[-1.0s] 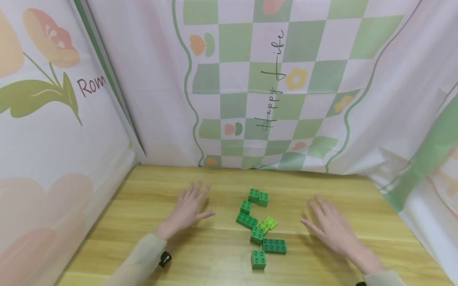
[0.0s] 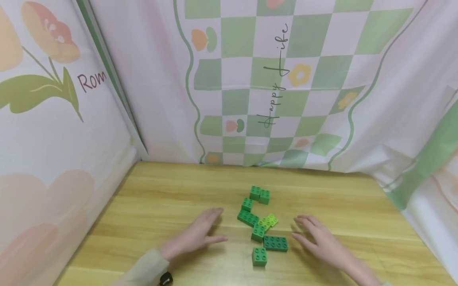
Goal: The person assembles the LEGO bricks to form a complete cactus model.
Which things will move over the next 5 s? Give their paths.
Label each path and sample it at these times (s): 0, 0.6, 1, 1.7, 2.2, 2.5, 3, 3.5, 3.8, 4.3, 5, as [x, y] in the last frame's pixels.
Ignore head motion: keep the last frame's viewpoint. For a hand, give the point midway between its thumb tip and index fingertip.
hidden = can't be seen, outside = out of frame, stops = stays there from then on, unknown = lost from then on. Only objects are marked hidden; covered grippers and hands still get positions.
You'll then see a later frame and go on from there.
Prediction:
dark green 2x4 brick: [276, 243] [276, 243] [276, 243] [276, 243] [276, 243] [275, 242] [275, 242] [277, 243] [278, 244] [278, 243] [267, 249]
left hand: [234, 222] [244, 237] [250, 244] [259, 253] [265, 254] [267, 255] [269, 256] [267, 255] [267, 256] [267, 256] [261, 255]
right hand: [303, 226] [297, 234] [294, 238] [288, 242] [285, 242] [284, 242] [284, 242] [287, 243] [289, 243] [289, 244] [277, 249]

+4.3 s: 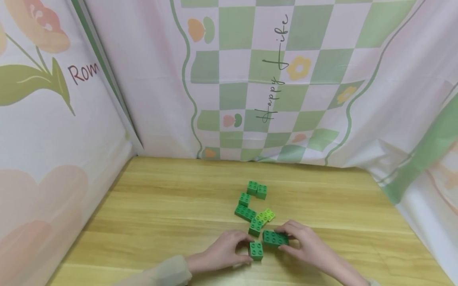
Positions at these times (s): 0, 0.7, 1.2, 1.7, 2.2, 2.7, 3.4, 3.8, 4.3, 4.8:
dark green 2x4 brick: [276, 238] [264, 245] [257, 247] [255, 248] [255, 248] stops
green 2x2 brick: [255, 250] [250, 250] [248, 254] [248, 256] stops
left hand: [265, 251] [259, 250] [255, 250] stops
right hand: [286, 239] [275, 245] [267, 248] [266, 248] [262, 247] [259, 248] stops

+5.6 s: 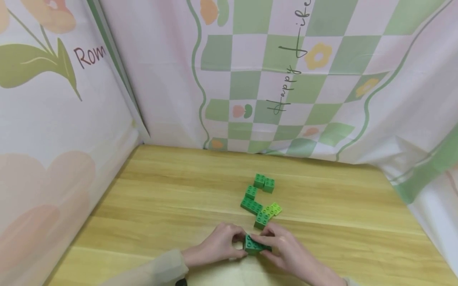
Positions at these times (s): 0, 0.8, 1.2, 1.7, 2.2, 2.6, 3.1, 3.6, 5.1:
right hand: [264, 244] [266, 244] [267, 243] [268, 243] [274, 236] [281, 228] [285, 219] [283, 212] [279, 216]

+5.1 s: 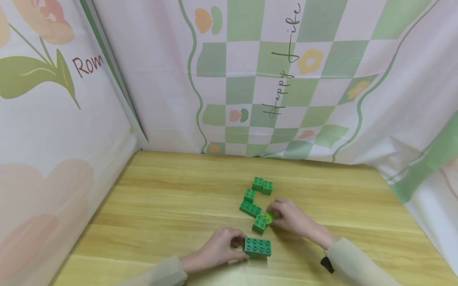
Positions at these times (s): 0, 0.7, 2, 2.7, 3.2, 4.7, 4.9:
lime green 2x2 brick: [267, 217] [271, 219] [264, 231] [257, 239] [253, 242] stops
right hand: [278, 218] [284, 219] [274, 233] [266, 240] [262, 242] stops

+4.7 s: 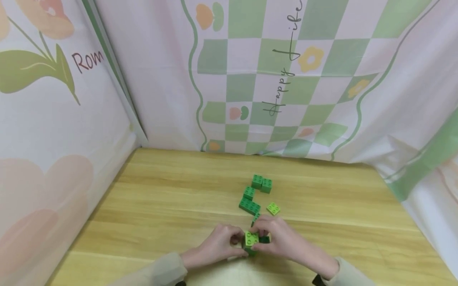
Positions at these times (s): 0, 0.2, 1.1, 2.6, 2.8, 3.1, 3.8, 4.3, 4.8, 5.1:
right hand: [259, 241] [259, 241] [259, 242] [275, 220] [276, 218] [276, 211] [270, 207] [267, 208] stops

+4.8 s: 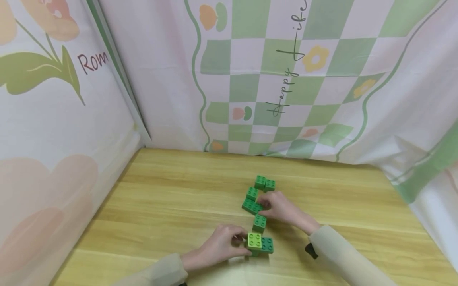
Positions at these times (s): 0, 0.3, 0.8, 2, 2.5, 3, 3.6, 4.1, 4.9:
green 2x4 brick: [253, 207] [253, 207] [255, 206] [259, 212] [258, 217] [257, 222] [256, 227] [253, 231] [251, 236]
right hand: [267, 209] [267, 209] [269, 208] [275, 214] [274, 219] [273, 224] [271, 228] [271, 232] [267, 236]

